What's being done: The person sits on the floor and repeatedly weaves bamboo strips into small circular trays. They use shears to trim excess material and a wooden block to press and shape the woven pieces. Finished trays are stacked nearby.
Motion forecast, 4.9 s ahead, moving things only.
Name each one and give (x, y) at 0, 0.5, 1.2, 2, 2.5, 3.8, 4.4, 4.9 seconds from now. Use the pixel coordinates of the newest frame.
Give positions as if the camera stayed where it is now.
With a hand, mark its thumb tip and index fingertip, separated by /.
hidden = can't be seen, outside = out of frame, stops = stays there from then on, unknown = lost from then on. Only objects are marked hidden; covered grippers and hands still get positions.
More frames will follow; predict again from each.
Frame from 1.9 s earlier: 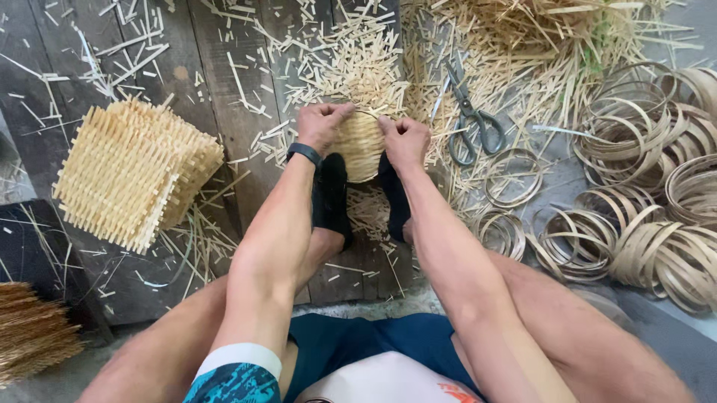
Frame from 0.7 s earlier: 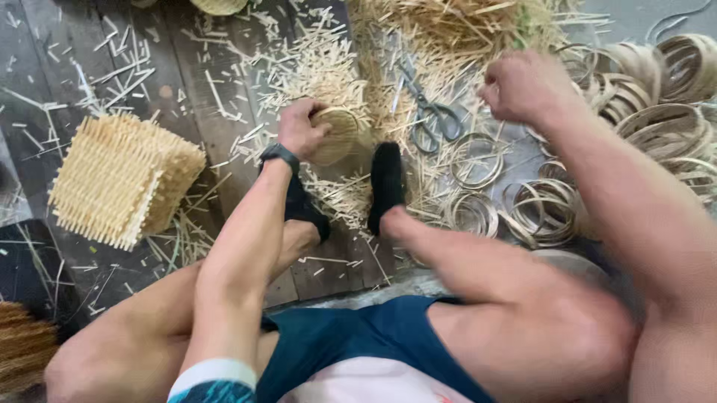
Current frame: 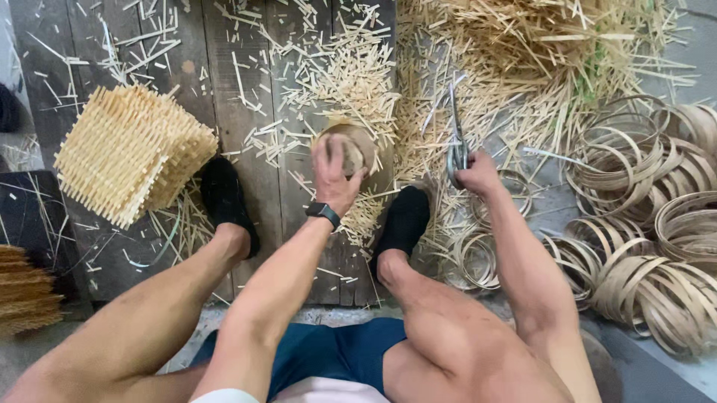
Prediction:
metal shears: (458, 140) (414, 159) (426, 155) (429, 155) (423, 156) (422, 151) (434, 161) (423, 153)
round wooden shaping block: (348, 151) (361, 156) (368, 154) (365, 158) (360, 159) (361, 157) (362, 158) (365, 166)
round woven bamboo tray: (346, 127) (354, 130) (363, 132) (362, 133) (358, 133) (358, 131) (359, 131) (362, 140)
left hand: (363, 171)/(339, 131) (379, 173)/(343, 138) (362, 174)/(359, 132) (382, 175)/(341, 141) (378, 172)/(340, 140) (360, 181)/(364, 146) (359, 181)/(374, 147) (360, 187)/(380, 166)
right hand: (452, 173)/(462, 165) (428, 182)/(444, 162) (440, 168)/(454, 157) (437, 169)/(454, 160) (432, 169)/(452, 156) (434, 164)/(449, 154) (443, 179)/(465, 162) (436, 166)/(452, 156)

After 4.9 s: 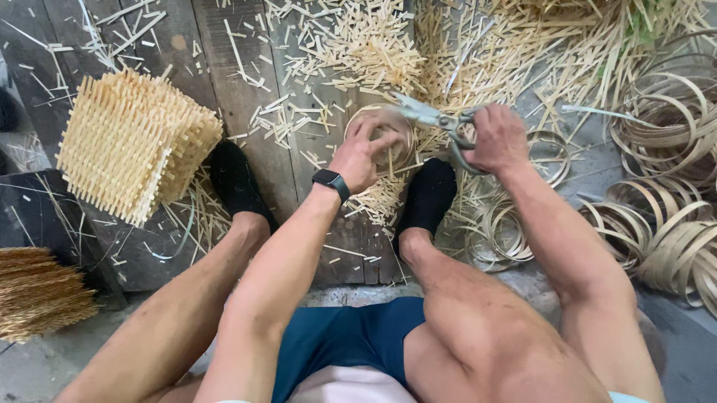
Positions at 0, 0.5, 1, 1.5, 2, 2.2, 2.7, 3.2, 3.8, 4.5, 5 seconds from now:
metal shears: (446, 123) (483, 92) (488, 98) stops
round wooden shaping block: (382, 140) (377, 138) (385, 159) (380, 143) (380, 136) (378, 138) (394, 150) (393, 147) (397, 162) (395, 162) (369, 133)
round woven bamboo tray: (379, 111) (378, 129) (389, 125) (380, 144) (378, 138) (374, 140) (385, 130) (386, 125) (343, 138) outside outside
left hand: (377, 163)/(399, 140) (360, 117)/(349, 108) (375, 126)/(374, 119) (357, 151)/(366, 154) (358, 149)/(364, 144) (357, 143)/(354, 133) (370, 120)/(378, 116) (375, 118)/(379, 115) (332, 100)/(338, 111) (335, 86)/(346, 107) (256, 115)/(230, 92)
right hand: (460, 137)/(479, 125) (480, 127)/(503, 106) (410, 135)/(415, 131) (405, 145)/(409, 151) (404, 146)/(406, 153) (404, 148)/(406, 151) (384, 154)/(403, 138) (385, 153)/(396, 138) (415, 160)/(404, 159) (413, 165)/(400, 142) (393, 141)/(391, 145)

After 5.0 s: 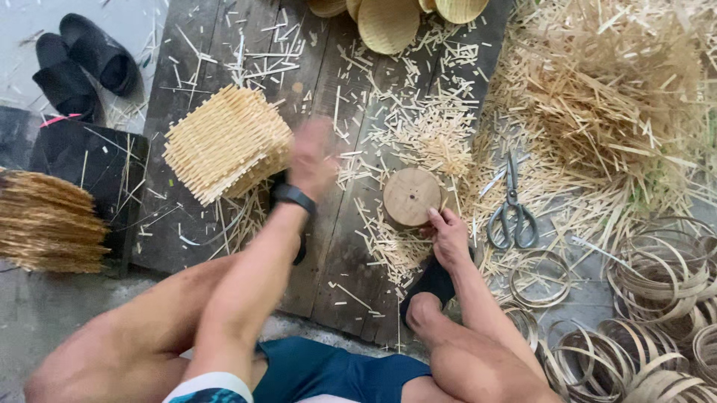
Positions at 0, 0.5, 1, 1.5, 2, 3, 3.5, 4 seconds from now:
woven bamboo mat: (222, 143) (233, 125) (245, 122) (252, 118) (414, 202) (416, 198) stops
bamboo ring: (540, 279) (540, 279) (540, 279) (540, 279) (540, 279) (540, 279) (540, 279) (565, 271)
left hand: (338, 153)/(328, 130) (228, 155)/(225, 142) (251, 138)/(228, 134) (220, 133)/(216, 135) (376, 183)/(374, 180) (400, 230)/(396, 225) (395, 229)/(392, 228) (407, 238)/(403, 232)
right hand: (431, 210)/(427, 213) (457, 213)/(446, 212) (458, 214)/(450, 212) (485, 205)/(490, 201) (445, 212)/(448, 206) (438, 211)/(453, 205) (438, 210)/(453, 206) (546, 257)/(560, 252)

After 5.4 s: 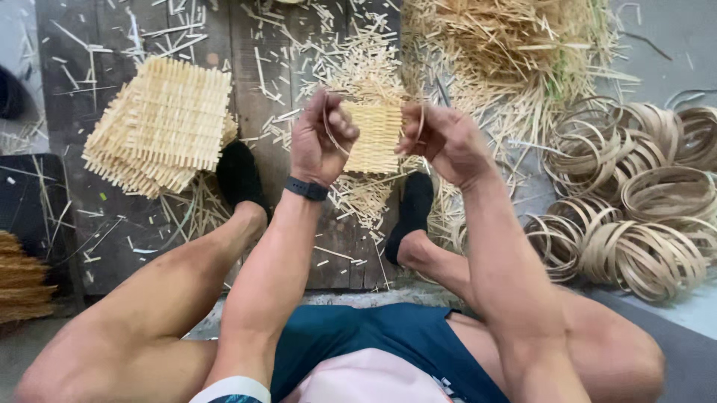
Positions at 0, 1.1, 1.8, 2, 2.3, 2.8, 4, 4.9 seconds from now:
woven bamboo mat: (371, 138) (371, 138) (371, 138) (371, 138) (371, 138) (360, 127) (358, 142) (357, 139)
bamboo ring: (374, 125) (349, 132) (347, 131) (348, 131) (347, 131) (357, 128) (361, 139) (358, 138)
left hand: (318, 87)/(339, 101) (318, 127)/(315, 122) (314, 130)/(310, 128) (315, 130)/(310, 128) (317, 130)/(310, 122) (352, 100)/(350, 101) (354, 112)/(352, 114) (335, 123)/(325, 110)
right hand: (435, 98)/(408, 109) (382, 133)/(385, 130) (377, 131)/(380, 129) (377, 132)/(381, 131) (375, 133)/(380, 131) (379, 135)/(382, 146) (381, 130)/(383, 133) (378, 89)/(384, 86)

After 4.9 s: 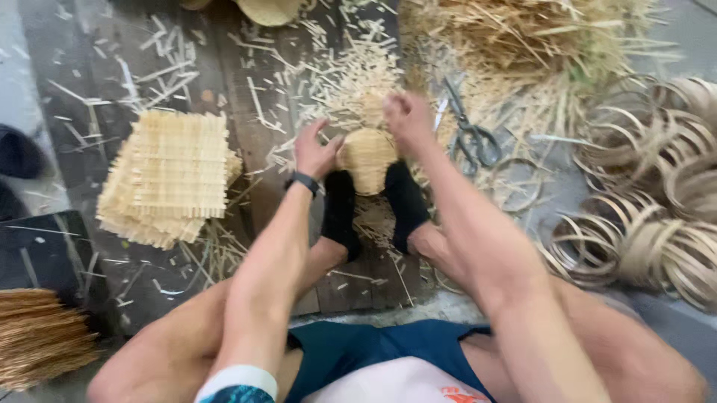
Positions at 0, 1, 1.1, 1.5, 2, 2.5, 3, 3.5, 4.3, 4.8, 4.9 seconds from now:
metal shears: (466, 128) (457, 133) (456, 137) (432, 149) (422, 145) (425, 146) (426, 146) (432, 144) (420, 145) stops
round wooden shaping block: (370, 186) (361, 143) (367, 145) (367, 151) (378, 157) (381, 160) (375, 159) (377, 159) (374, 162) (371, 161) (366, 159)
woven bamboo mat: (366, 154) (344, 120) (348, 120) (364, 121) (376, 127) (375, 130) (370, 131) (372, 132) (363, 133) stops
left hand: (343, 138)/(332, 126) (367, 162)/(372, 127) (366, 164)/(379, 131) (385, 168)/(356, 129) (386, 176)/(370, 131) (377, 180)/(380, 132) (378, 178)/(380, 138) (372, 181)/(389, 145) (383, 179)/(369, 139) (380, 179)/(369, 137) (384, 172)/(356, 135)
right hand: (383, 102)/(390, 97) (462, 170)/(474, 154) (459, 172)/(468, 162) (433, 166)/(452, 153) (438, 161)/(453, 149) (444, 156)/(453, 148) (444, 157)/(453, 147) (440, 159)/(457, 147) (444, 155)/(450, 148) (440, 156)/(449, 149) (438, 158)/(451, 148)

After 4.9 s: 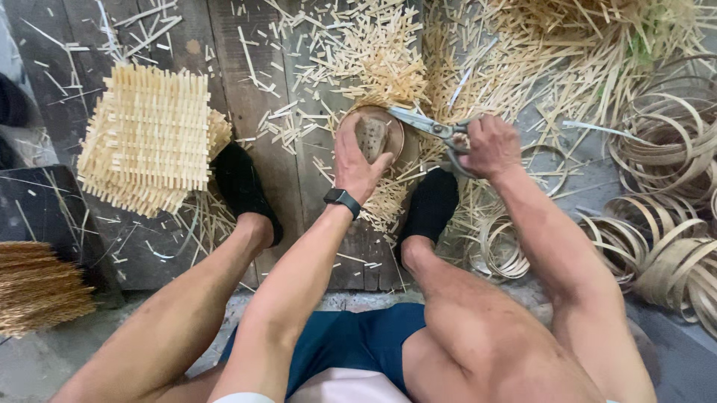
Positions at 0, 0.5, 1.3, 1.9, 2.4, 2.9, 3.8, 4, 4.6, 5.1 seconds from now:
metal shears: (440, 131) (433, 129) (492, 106) stops
round wooden shaping block: (374, 137) (382, 137) (388, 157) (380, 149) (371, 156) (371, 147) (399, 164) (415, 163) (375, 161) (375, 135)
woven bamboo mat: (371, 110) (377, 113) (393, 125) (380, 151) (370, 159) (369, 150) (348, 152) (301, 72) outside outside
bamboo ring: hidden hidden (394, 123) (380, 151) (370, 159) (369, 150) (348, 152) (301, 72) outside outside
woven bamboo mat: (159, 129) (159, 129) (159, 129) (159, 129) (159, 129) (159, 129) (159, 129) (159, 129) (159, 129) (147, 108)
left hand: (390, 157)/(362, 113) (381, 161)/(384, 122) (376, 128)/(378, 121) (350, 134)/(359, 138) (342, 157)/(351, 160) (344, 146)/(343, 148) (334, 111)/(339, 128) (244, 42)/(277, 47) (359, 140)/(362, 140) (193, 117)/(157, 98)
right hand: (458, 142)/(474, 131) (447, 144)/(468, 128) (414, 145)/(416, 137) (411, 153)/(411, 158) (399, 157)/(402, 162) (394, 163)/(395, 169) (409, 163)/(406, 166) (429, 162)/(420, 172) (400, 153)/(394, 148) (409, 140)/(402, 144)

